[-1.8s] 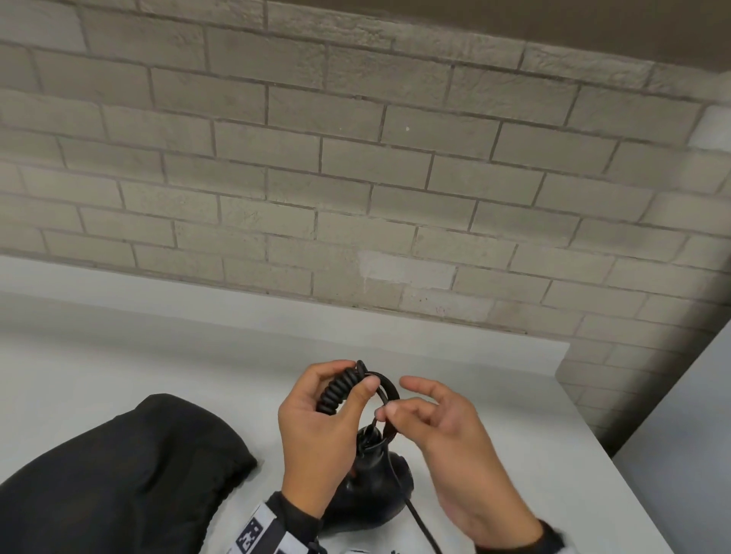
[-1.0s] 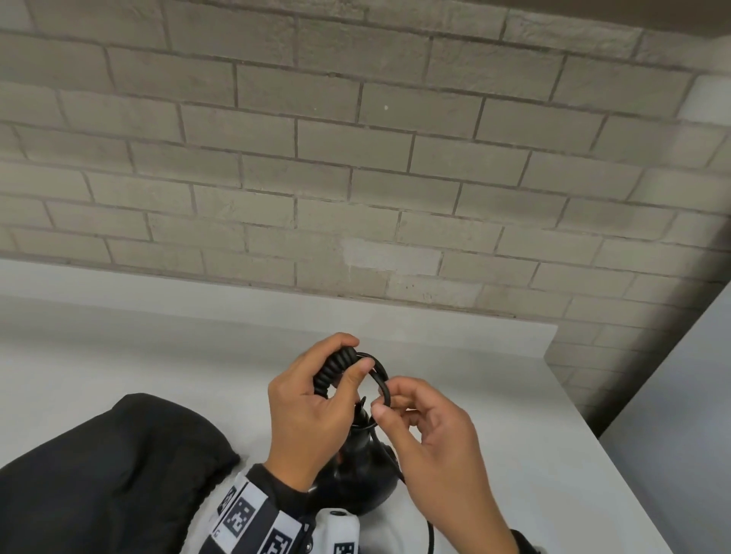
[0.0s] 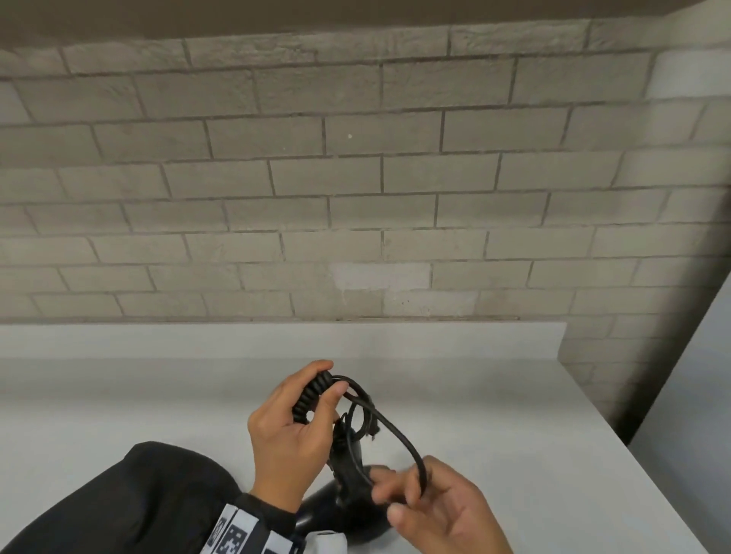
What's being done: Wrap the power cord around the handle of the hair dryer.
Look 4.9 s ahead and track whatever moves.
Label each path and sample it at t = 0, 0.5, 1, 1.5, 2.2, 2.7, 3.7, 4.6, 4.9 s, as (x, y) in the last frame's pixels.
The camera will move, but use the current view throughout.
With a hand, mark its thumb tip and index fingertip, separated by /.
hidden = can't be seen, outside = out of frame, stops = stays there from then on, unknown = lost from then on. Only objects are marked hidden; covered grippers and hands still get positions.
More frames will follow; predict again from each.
black hair dryer with power cord: (348, 480) (346, 484) (342, 475) (337, 480) (347, 492) (348, 511) (341, 499) (344, 491) (342, 488)
left hand: (340, 386)/(329, 360) (334, 404)/(329, 384) (334, 407)/(323, 387) (319, 402)/(308, 383) (350, 418)/(340, 397) (385, 471)/(362, 418) (343, 412)/(342, 400) (342, 398)/(329, 383) (342, 390)/(330, 369)
right hand: (386, 506)/(408, 506) (449, 455)/(432, 482) (330, 505)/(342, 486) (388, 489)/(393, 521) (393, 475)/(389, 469) (373, 395)/(368, 394) (348, 456)/(352, 441) (354, 436)/(357, 419) (351, 436)/(357, 408)

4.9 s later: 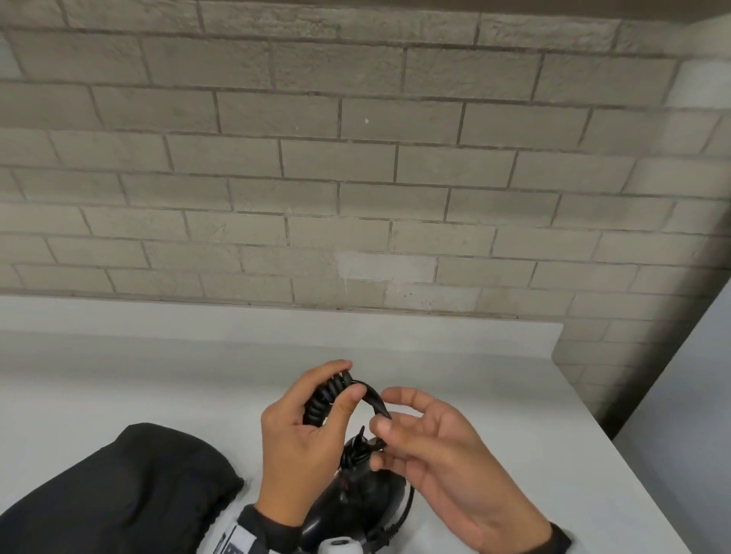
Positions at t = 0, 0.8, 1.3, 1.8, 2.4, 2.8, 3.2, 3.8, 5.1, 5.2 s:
black hair dryer with power cord: (359, 480) (355, 482) (348, 473) (349, 480) (341, 475) (352, 487) (346, 483) (359, 488) (345, 495) (348, 497)
left hand: (361, 382)/(348, 359) (362, 391)/(349, 370) (353, 378)/(345, 365) (349, 380)/(336, 364) (345, 375)/(327, 367) (355, 385)/(337, 373) (336, 377)/(319, 366) (358, 392)/(343, 380) (345, 407)/(338, 384) (347, 407)/(340, 386)
right hand: (369, 428)/(371, 400) (376, 423)/(354, 434) (399, 428)/(409, 454) (422, 449)/(422, 470) (327, 486)/(335, 471) (374, 459)/(379, 494) (408, 472)/(441, 523) (397, 450)/(388, 435) (427, 469)/(421, 478) (444, 462)/(434, 465)

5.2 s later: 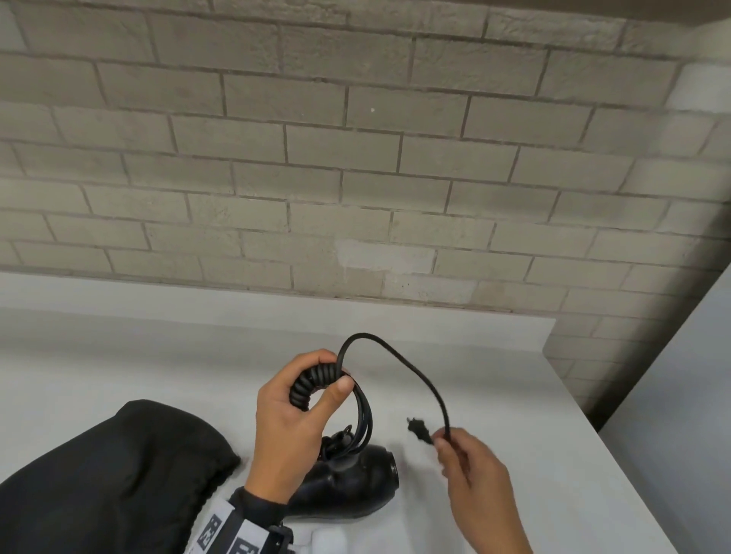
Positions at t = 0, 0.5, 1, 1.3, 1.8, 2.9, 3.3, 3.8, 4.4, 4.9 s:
black hair dryer with power cord: (345, 471) (354, 473) (358, 479) (362, 479) (356, 487) (357, 473) (353, 477) (353, 481) (352, 481) (363, 495)
left hand: (348, 384)/(341, 365) (366, 394)/(360, 370) (380, 408)/(367, 376) (377, 403)/(364, 375) (385, 396)/(369, 371) (367, 381)/(350, 370) (359, 390)/(339, 380) (370, 406)/(349, 384) (360, 392)/(353, 369) (378, 390)/(372, 352)
right hand: (436, 444)/(427, 445) (421, 409)/(405, 410) (389, 409)/(378, 390) (386, 418)/(402, 421) (360, 463)/(362, 423) (560, 421)/(521, 384) (533, 422)/(482, 390) (524, 407)/(483, 399) (595, 381)/(546, 371) outside/(684, 257)

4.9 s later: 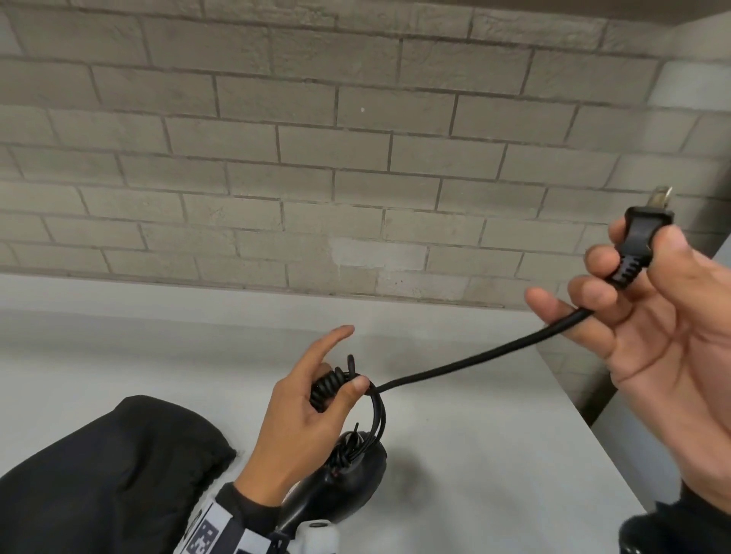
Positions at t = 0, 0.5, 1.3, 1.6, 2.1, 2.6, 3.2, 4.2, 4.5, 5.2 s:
black hair dryer with power cord: (345, 471) (351, 484) (347, 480) (349, 479) (347, 485) (348, 485) (355, 485) (345, 477) (345, 474) (354, 486)
left hand: (364, 376)/(359, 341) (390, 436)/(366, 408) (365, 399)/(355, 405) (371, 400)/(361, 407) (367, 398)/(367, 404) (373, 399)/(375, 404) (388, 397)/(376, 396) (374, 397)/(349, 344) (366, 390)/(366, 389) (385, 402)/(377, 416)
right hand: (683, 241)/(635, 238) (647, 128)/(627, 144) (501, 337)/(454, 332) (416, 381)/(391, 383) (381, 418)/(351, 415) (381, 413)/(353, 415) (364, 444)/(371, 429) (546, 354)/(519, 341) (617, 309)/(588, 304) (612, 264)/(593, 277)

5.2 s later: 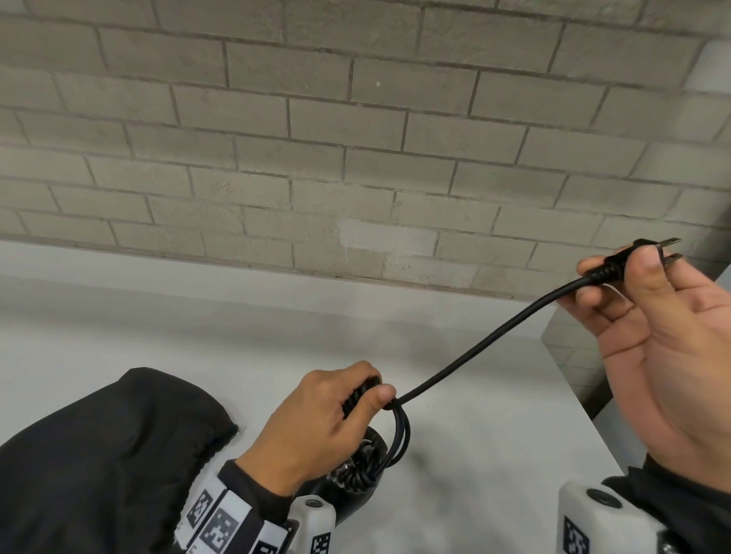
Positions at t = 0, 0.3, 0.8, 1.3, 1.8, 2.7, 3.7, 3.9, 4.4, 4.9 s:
black hair dryer with power cord: (355, 469) (361, 483) (365, 479) (365, 479) (357, 476) (363, 479) (368, 474) (368, 474) (384, 478) (384, 479)
left hand: (390, 387)/(381, 400) (418, 435)/(393, 400) (398, 411)/(384, 405) (401, 414)/(378, 407) (390, 407)/(375, 394) (395, 403)/(383, 385) (397, 397)/(386, 381) (396, 390)/(383, 382) (417, 397)/(400, 385) (415, 403)/(398, 388)
right hand: (644, 254)/(622, 267) (640, 248)/(617, 260) (554, 293)/(541, 290) (440, 357)/(428, 360) (384, 413)/(373, 402) (397, 441)/(388, 414) (398, 455)/(404, 402) (400, 453)/(395, 415) (423, 444)/(411, 413) (426, 451)/(431, 434)

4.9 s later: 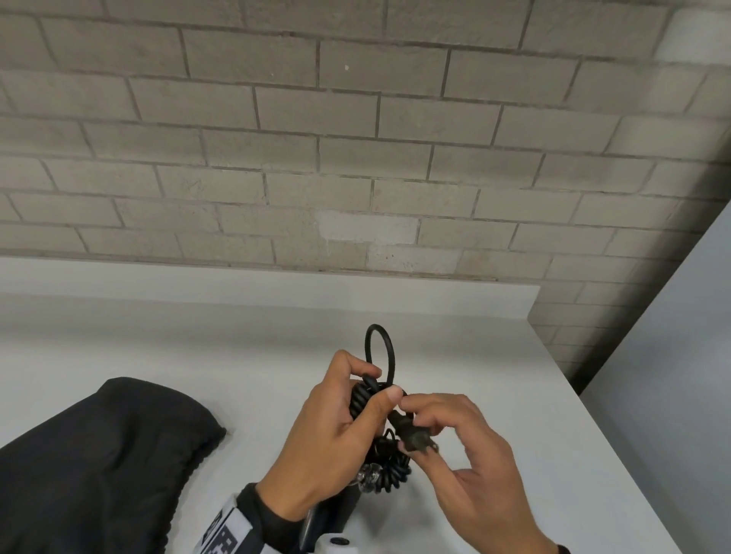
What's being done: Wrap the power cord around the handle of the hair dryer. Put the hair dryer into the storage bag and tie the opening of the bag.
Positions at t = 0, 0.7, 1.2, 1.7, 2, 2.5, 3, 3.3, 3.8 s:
black hair dryer with power cord: (369, 474) (366, 481) (367, 484) (374, 494) (379, 494) (374, 491) (370, 491) (367, 490) (364, 495)
left hand: (397, 395)/(380, 380) (386, 395)/(385, 391) (382, 392)/(383, 375) (415, 421)/(385, 410) (418, 423)/(391, 414) (398, 400)/(385, 404) (382, 384)/(383, 395) (381, 384)/(381, 390) (386, 382)/(389, 398)
right hand: (411, 441)/(414, 424) (525, 390)/(514, 363) (503, 317)/(484, 306) (487, 283)/(481, 282) (459, 324)/(441, 307) (400, 390)/(389, 387) (388, 404)/(363, 420) (401, 412)/(362, 426) (373, 478)/(388, 425)

